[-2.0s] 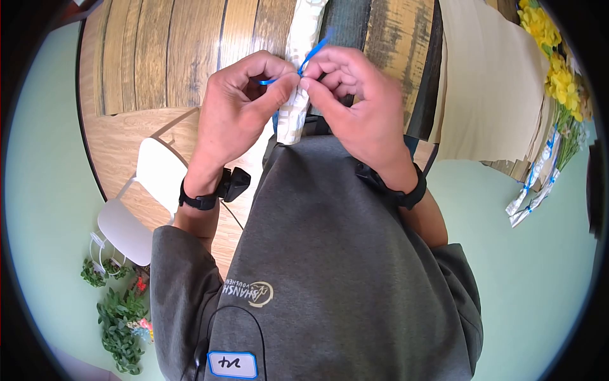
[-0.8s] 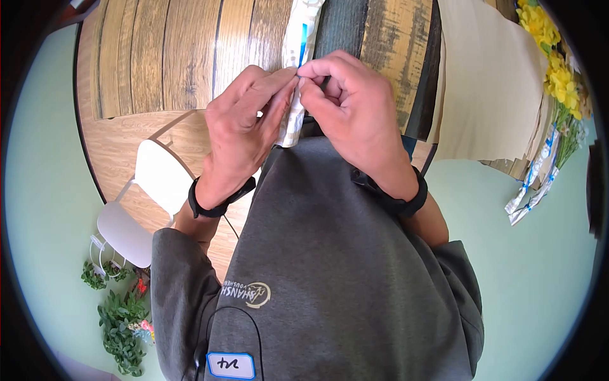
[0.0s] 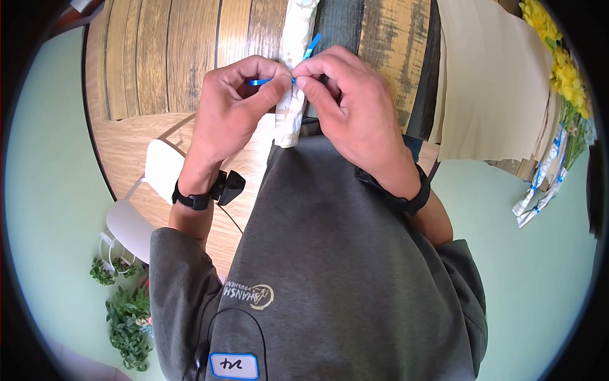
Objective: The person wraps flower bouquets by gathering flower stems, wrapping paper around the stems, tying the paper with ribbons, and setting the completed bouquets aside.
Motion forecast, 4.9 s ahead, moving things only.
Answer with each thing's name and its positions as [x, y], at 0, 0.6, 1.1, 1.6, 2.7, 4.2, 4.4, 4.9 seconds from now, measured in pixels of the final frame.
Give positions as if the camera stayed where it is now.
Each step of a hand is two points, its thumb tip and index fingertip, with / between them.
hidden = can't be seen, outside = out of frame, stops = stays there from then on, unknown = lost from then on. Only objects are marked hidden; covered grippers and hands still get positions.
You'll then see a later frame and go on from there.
pale blue bouquet wrapped in patterned paper: [298, 33] [301, 30] [299, 31] [299, 27] outside hidden hidden [587, 147]
blue ribbon: [294, 81] [293, 78] [292, 80] [293, 80] [275, 76] hidden hidden hidden
left hand: [285, 79]/[288, 82] [285, 76]/[288, 79] [284, 84]/[287, 85] [282, 83]/[285, 85] outside unknown
right hand: [306, 83]/[307, 77] [301, 88]/[305, 81] [301, 90]/[305, 85] [302, 90]/[312, 88] [307, 82]/[315, 62] [576, 227]/[574, 221] [572, 215]/[569, 209] [556, 184]/[565, 188]

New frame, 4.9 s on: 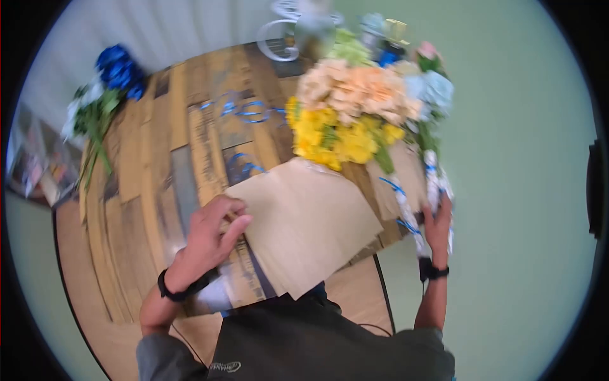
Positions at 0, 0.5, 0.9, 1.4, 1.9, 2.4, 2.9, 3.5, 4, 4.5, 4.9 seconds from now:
pale blue bouquet wrapped in patterned paper: [428, 143] [429, 136] [429, 130] [427, 132] stops
bunch of pale blue-white roses: [92, 122] [92, 122] [92, 122] [86, 120] [73, 122] [105, 70] [169, 79] [171, 85] stops
bunch of dark blue, yellow and white flowers: [112, 95] [112, 95] [112, 95] [112, 95] [112, 95] [112, 95] [112, 95] [112, 95] [111, 106] [97, 96] [62, 110]
left hand: [246, 218]/[242, 212] [203, 237]/[199, 233] [125, 183]/[122, 185] [102, 146]/[97, 149] [88, 145]/[83, 151] [104, 129]/[97, 131] [160, 117]/[152, 116] [115, 128]/[100, 131] [97, 147]/[92, 145] [94, 131]/[93, 146] [69, 130]/[71, 155]
right hand: [427, 206]/[442, 193] [409, 209]/[416, 204] [412, 205]/[428, 194] [419, 217]/[436, 210] [427, 206]/[431, 201] [421, 207]/[426, 202] [412, 213]/[416, 207] [415, 217]/[422, 211] [414, 217]/[421, 212] [415, 215]/[418, 207] [339, 217]/[331, 209]

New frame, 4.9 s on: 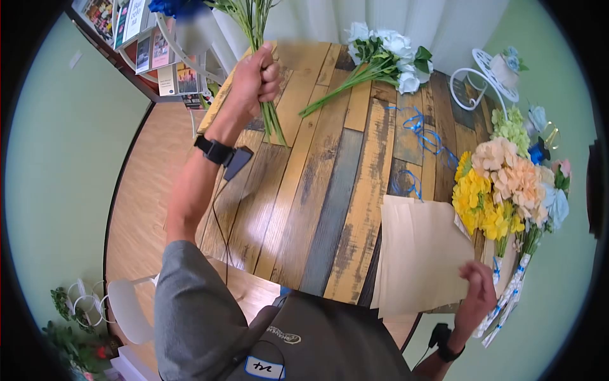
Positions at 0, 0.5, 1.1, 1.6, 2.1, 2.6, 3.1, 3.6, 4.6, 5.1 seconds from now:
bunch of dark blue, yellow and white flowers: [252, 19] [321, 114] [266, 172] [352, 243] [348, 274] [260, 209] [192, 168] [237, 178] [250, 232] [256, 201]
wrapping paper sheet, beige with patterned side: [425, 253] [425, 253] [425, 253] [425, 253] [430, 260] [453, 256] [332, 230] [324, 235] stops
left hand: [269, 44]/[258, 68] [335, 118]/[323, 155] [299, 147]/[296, 185] [323, 186]/[309, 218] [311, 157]/[300, 189] [275, 130]/[270, 162] [209, 157]/[211, 191] [269, 169]/[269, 202] [263, 134]/[265, 166] [287, 134]/[283, 165]
right hand: [474, 275]/[470, 266] [329, 206]/[326, 212] [304, 219]/[303, 226] [381, 267]/[397, 252] [387, 269]/[393, 269] [453, 258]/[452, 256] [279, 226]/[286, 228] [269, 237]/[274, 240] [319, 244]/[275, 248] [319, 237]/[290, 246]

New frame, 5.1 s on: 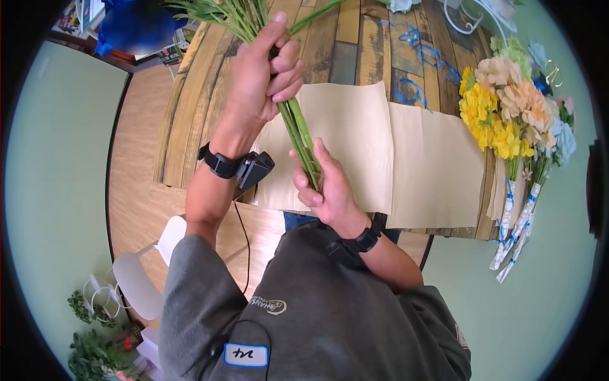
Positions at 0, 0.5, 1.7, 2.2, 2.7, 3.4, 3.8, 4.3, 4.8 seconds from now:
bunch of dark blue, yellow and white flowers: [245, 24] [251, 30] [243, 34] [230, 48] [251, 59] [268, 70] [271, 66] [273, 68] [275, 76]
left hand: [277, 15]/[275, 48] [275, 23]/[282, 53] [275, 69]/[261, 113] [253, 69]/[255, 111] [270, 75]/[264, 99] [285, 76]/[280, 95] [286, 69]/[282, 87] [288, 78]/[285, 94] [288, 81]/[282, 88]
right hand: [324, 140]/[291, 155] [314, 137]/[282, 151] [271, 174]/[279, 182] [259, 186]/[265, 196] [254, 176]/[255, 204] [386, 164]/[397, 155] [391, 172]/[401, 168] [390, 169]/[391, 173] [396, 161]/[397, 166]

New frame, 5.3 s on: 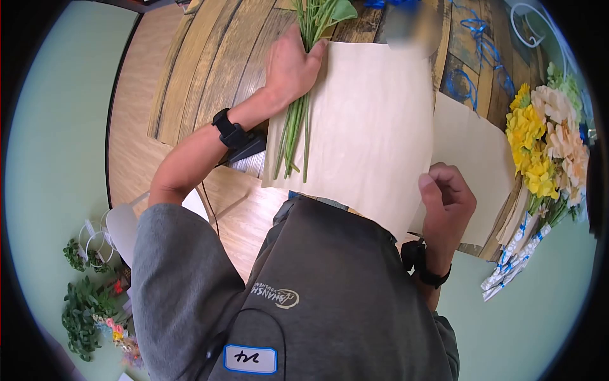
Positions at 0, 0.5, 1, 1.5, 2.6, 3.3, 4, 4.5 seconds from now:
bunch of dark blue, yellow and white flowers: [314, 24] outside [324, 11] outside outside [424, 20] [398, 7] outside
wrapping paper sheet, beige with patterned side: [360, 129] [324, 110] [333, 128] [325, 120] [355, 125] [395, 156] [344, 144] [359, 93]
left hand: [324, 41]/[307, 40] [325, 48]/[306, 44] [319, 44]/[302, 42] [317, 44]/[301, 43] [325, 32]/[311, 27] [372, 105]/[401, 109] [352, 121]/[378, 86] [359, 61]/[356, 27]
right hand: [423, 178]/[426, 181] [383, 126]/[371, 127] [330, 116]/[321, 107] [304, 123]/[302, 121] [371, 146]/[361, 128] [410, 178]/[390, 163] [393, 155]/[375, 135] [369, 174]/[387, 148]

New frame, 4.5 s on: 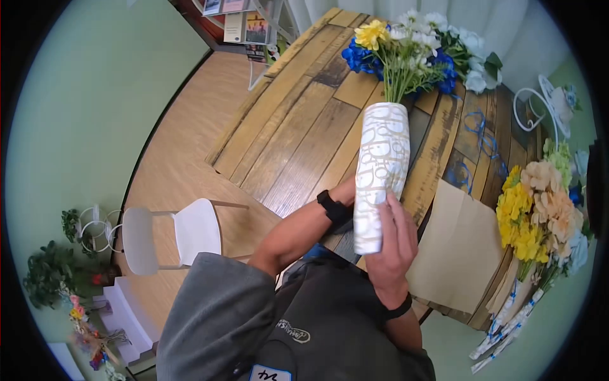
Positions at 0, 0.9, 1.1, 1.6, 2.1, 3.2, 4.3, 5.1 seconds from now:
bunch of dark blue, yellow and white flowers: [397, 84] [391, 88] [389, 90] [388, 94] [398, 102] [394, 103] [382, 100] [382, 96]
wrapping paper sheet, beige with patterned side: [381, 173] [429, 175] [430, 178] [436, 174] [436, 176] [429, 177] [418, 178] [420, 178]
left hand: [384, 150]/[386, 125] [400, 129]/[402, 132] [401, 131]/[402, 134] [397, 128]/[404, 134] [394, 127]/[398, 128] [394, 130]/[394, 136] [391, 128]/[391, 134] [389, 127]/[387, 133]
right hand: [378, 222]/[391, 203] [462, 226]/[457, 220] [466, 226]/[459, 220] [480, 229]/[468, 231] [392, 229]/[410, 218] [398, 227]/[404, 223] [449, 221]/[466, 216] [457, 212]/[461, 218]

